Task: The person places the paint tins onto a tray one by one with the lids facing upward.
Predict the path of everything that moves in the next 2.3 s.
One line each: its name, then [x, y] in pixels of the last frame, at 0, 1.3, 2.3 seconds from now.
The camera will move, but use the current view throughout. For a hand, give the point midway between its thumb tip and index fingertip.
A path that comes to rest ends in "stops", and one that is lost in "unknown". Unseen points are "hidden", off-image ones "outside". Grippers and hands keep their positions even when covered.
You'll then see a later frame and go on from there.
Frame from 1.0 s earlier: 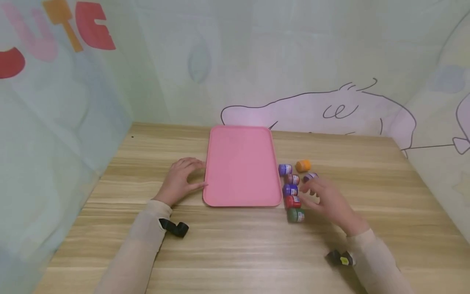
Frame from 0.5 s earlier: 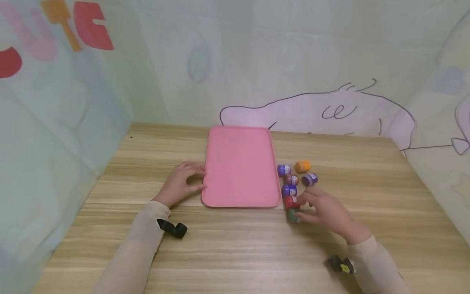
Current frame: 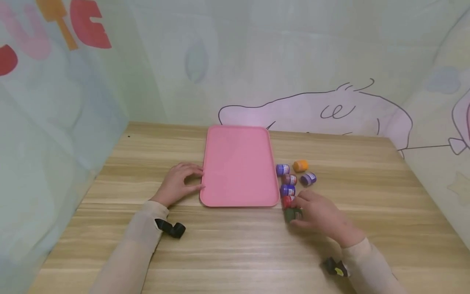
green paint tin: [292, 215] [294, 210] [294, 200]
right hand: [282, 215] [284, 212] [283, 200]

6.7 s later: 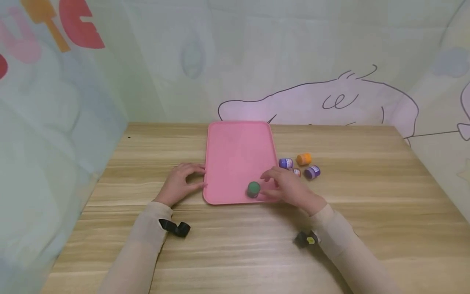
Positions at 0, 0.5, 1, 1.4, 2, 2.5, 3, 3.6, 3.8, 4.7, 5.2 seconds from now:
right hand: [252, 184] [260, 184] [270, 185] [277, 189] [283, 196] stops

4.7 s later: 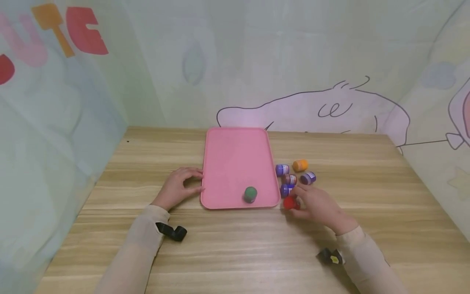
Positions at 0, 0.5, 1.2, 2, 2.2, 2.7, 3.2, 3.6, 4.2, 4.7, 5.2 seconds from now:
red paint tin: [290, 203] [287, 201] [285, 198] [276, 189] [274, 188] [270, 187] [263, 184] [261, 183] [255, 181] stops
right hand: [281, 204] [279, 203] [276, 199] [267, 190] [265, 189] [261, 187] [254, 184] [252, 183] [247, 182] stops

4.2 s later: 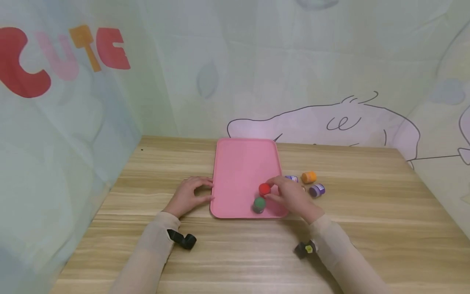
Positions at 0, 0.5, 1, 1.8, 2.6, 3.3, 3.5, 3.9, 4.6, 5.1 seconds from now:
right hand: [256, 190] [253, 191] [254, 191] [261, 189] [269, 190] [279, 195] [280, 198] [282, 202] stops

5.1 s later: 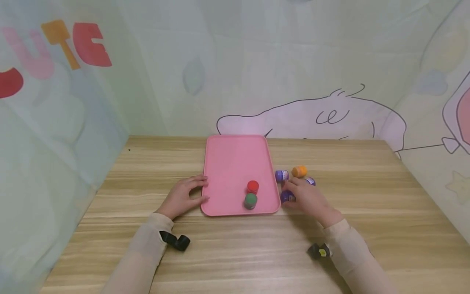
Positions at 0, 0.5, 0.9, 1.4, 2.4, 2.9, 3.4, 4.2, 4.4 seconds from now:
dark blue paint tin: [287, 196] [287, 195] [286, 194] [284, 193] [276, 192] [273, 195] stops
right hand: [274, 197] [275, 196] [276, 195] [274, 193] [267, 193] [264, 195] stops

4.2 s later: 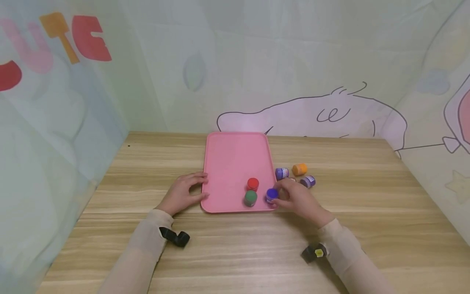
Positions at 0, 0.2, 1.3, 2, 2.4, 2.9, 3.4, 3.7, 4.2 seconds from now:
right hand: [263, 195] [263, 195] [274, 186] stops

